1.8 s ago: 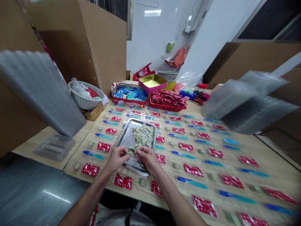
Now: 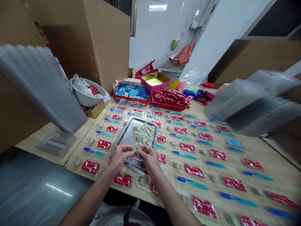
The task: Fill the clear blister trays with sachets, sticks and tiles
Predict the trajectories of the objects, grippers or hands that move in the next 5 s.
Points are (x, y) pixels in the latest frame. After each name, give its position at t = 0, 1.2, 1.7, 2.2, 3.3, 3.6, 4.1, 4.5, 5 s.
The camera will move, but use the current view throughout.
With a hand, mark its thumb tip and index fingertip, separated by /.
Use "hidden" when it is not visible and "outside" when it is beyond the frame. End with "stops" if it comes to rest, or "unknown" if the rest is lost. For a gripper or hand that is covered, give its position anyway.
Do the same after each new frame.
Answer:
stack of small green and tan tiles: (135, 149) (129, 149) (135, 153) (134, 156) stops
left hand: (136, 152)/(135, 150) (125, 153)/(129, 153) (129, 155)/(132, 155) (130, 160)/(134, 154) (131, 161)/(137, 155) (131, 161)/(137, 158) (131, 161)/(136, 159) (130, 161)/(136, 155) (131, 160)/(135, 159)
right hand: (137, 150)/(138, 147) (134, 155)/(130, 154) (140, 152)/(137, 151) (134, 159)/(132, 154) (138, 163)/(132, 157) (138, 163)/(135, 160) stops

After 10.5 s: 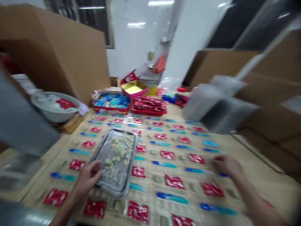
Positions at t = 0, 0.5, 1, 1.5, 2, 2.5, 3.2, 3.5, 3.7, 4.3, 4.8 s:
left hand: (101, 171)/(101, 166) (103, 162)/(106, 163) (97, 171)/(101, 172) (97, 178)/(101, 177) (97, 178)/(102, 178) (97, 182)/(103, 172) (99, 180)/(103, 178) (97, 181)/(102, 178) (99, 178)/(102, 177) (93, 181)/(99, 175) (93, 179)/(100, 172)

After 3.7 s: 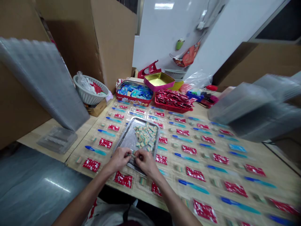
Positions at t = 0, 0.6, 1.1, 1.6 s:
right hand: (139, 159)/(135, 158) (135, 158)/(130, 156) stops

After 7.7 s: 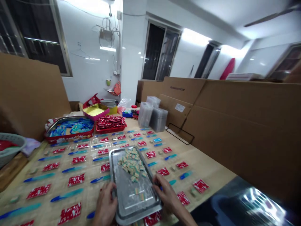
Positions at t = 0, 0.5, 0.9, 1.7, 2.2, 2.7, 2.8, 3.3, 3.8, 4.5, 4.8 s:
stack of small green and tan tiles: hidden hidden hidden (136, 176) (137, 174) (137, 176) (137, 176) (136, 179) (134, 180) (134, 189) (133, 195)
left hand: (112, 199)/(117, 190) (121, 197)/(126, 189) (125, 190)/(126, 187) (135, 177)/(134, 176) (137, 175)/(136, 174) (137, 175)/(133, 174) (137, 175)/(132, 175) (136, 178)/(132, 177) (133, 182)/(132, 180) (130, 199)/(135, 189) (130, 201)/(133, 196)
right hand: (155, 187)/(155, 186) (160, 184)/(159, 183) (141, 172)/(137, 170) (138, 178)/(140, 177) (137, 177)/(141, 174) (138, 173)/(139, 176) (138, 172)/(139, 173) (137, 179)/(136, 179) (139, 180)/(136, 179) (137, 186)/(134, 186) (137, 194)/(133, 196)

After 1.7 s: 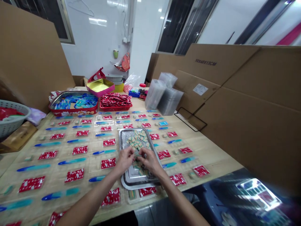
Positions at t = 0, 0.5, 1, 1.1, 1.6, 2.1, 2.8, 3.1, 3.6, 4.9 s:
stack of small green and tan tiles: (137, 155) (138, 153) (137, 155) (137, 156) (136, 158) (134, 158) (133, 165) (131, 170) (132, 172) (132, 170)
left hand: (135, 155)/(135, 155) (138, 154)/(137, 153) (137, 154)/(134, 153) (137, 154)/(133, 154) (136, 157)/(132, 155) (133, 160)/(132, 158) (129, 173)/(134, 166) (129, 174)/(132, 171) (130, 174)/(131, 176) (128, 172)/(131, 172)
right hand: (139, 157)/(140, 156) (138, 156)/(141, 153) (139, 153)/(139, 155) (139, 152)/(140, 152) (138, 158)/(136, 158) (139, 159)/(136, 157) (136, 163)/(133, 163) (136, 170)/(131, 171) (138, 163)/(135, 165) (137, 173)/(133, 170)

